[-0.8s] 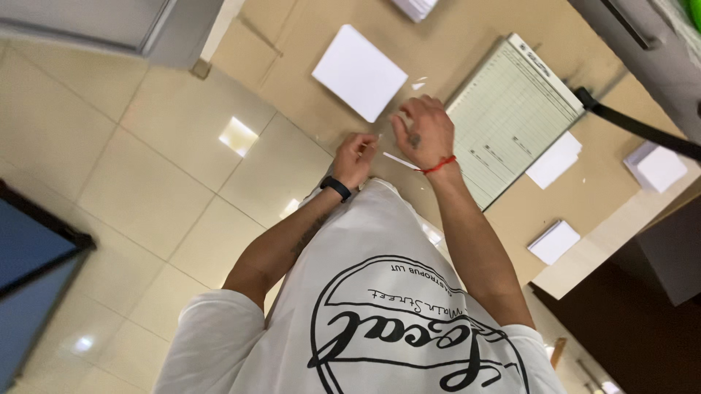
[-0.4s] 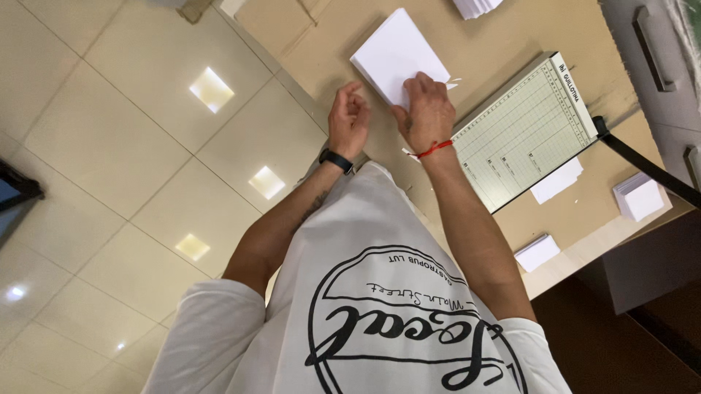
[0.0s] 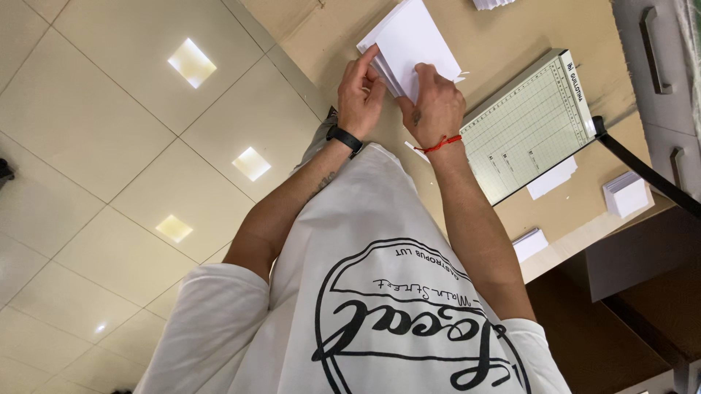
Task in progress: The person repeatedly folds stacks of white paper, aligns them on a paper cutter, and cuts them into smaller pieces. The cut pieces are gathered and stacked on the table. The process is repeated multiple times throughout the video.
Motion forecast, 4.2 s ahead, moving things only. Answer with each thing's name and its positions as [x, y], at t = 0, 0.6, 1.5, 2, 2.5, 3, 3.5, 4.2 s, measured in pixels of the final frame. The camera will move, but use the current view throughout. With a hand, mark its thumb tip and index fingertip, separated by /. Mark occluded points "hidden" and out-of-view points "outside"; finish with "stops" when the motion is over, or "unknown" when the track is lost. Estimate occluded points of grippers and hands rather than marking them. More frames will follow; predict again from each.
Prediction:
folded white paper sheet: [414, 48] [411, 47] [464, 140] [518, 182] [543, 166] stops
left hand: [379, 79]/[377, 47] [388, 59]/[376, 52] [446, 140]/[437, 138] [498, 179]/[502, 179] [537, 164]/[555, 154] [542, 163]/[561, 151] [544, 164]/[563, 152] [537, 167]/[560, 158]
right hand: [401, 97]/[418, 74] [411, 95]/[421, 70] [479, 168]/[478, 167] [531, 199]/[527, 198] [559, 180]/[553, 181] [557, 177]/[550, 177] [559, 179]/[549, 177] outside

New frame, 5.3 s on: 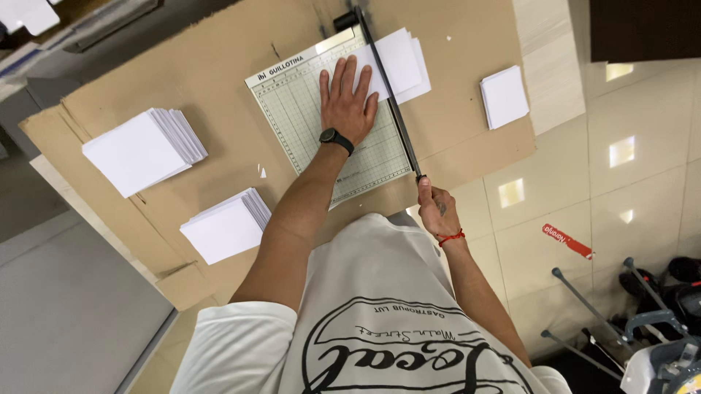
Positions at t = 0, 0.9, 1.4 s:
folded white paper sheet: [381, 68] [376, 72] [368, 78]
black paper cutter blade arm with handle: [405, 142] [413, 145] [409, 1]
right hand: [424, 175]/[425, 210] [447, 171]/[426, 203] [432, 40]/[396, 43]

